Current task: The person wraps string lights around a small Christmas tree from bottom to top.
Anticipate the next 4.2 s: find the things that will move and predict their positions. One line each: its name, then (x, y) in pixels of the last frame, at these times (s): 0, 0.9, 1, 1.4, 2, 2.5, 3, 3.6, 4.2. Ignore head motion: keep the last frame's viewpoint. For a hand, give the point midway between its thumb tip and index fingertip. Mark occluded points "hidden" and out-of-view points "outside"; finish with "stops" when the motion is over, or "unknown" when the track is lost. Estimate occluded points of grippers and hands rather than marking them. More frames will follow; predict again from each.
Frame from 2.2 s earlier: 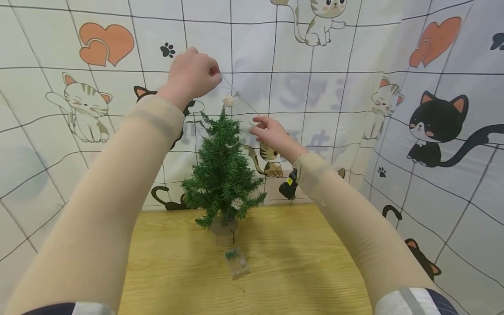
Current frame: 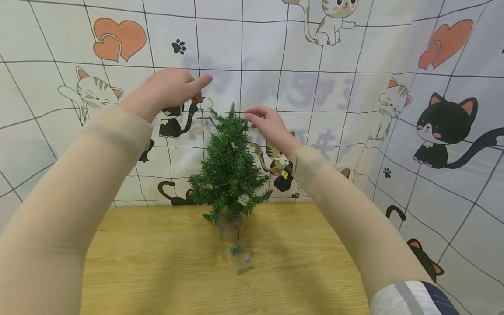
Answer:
string lights with woven balls and clear battery box: (234, 149) (239, 146) (239, 146) (242, 146) (244, 147) (242, 148) (242, 149) (239, 164) (239, 164)
left hand: (208, 90) (257, 99) (254, 102) (247, 94) (236, 95) (228, 98) (213, 107) (217, 138) (229, 146)
right hand: (249, 113) (245, 103) (248, 106) (257, 110) (256, 120) (257, 111) (252, 112) (266, 141) (270, 191)

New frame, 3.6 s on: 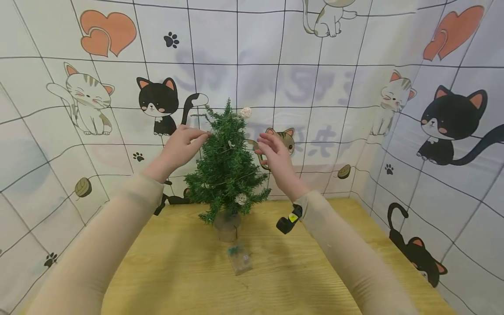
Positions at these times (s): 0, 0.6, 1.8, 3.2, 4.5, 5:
string lights with woven balls and clear battery box: (235, 161) (235, 161) (233, 167) (228, 169) (227, 170) (232, 169)
left hand: (212, 136) (224, 144) (229, 173) (219, 174) (218, 219) (224, 229)
right hand: (263, 138) (268, 190) (262, 202) (229, 233) (230, 232) (235, 229)

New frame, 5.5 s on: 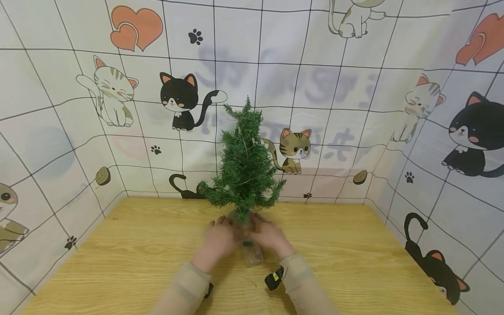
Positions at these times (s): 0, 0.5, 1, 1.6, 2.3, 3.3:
left hand: (246, 232) (245, 238) (247, 235) (240, 223) (238, 219) (237, 214)
right hand: (250, 222) (253, 218) (252, 222) (241, 232) stops

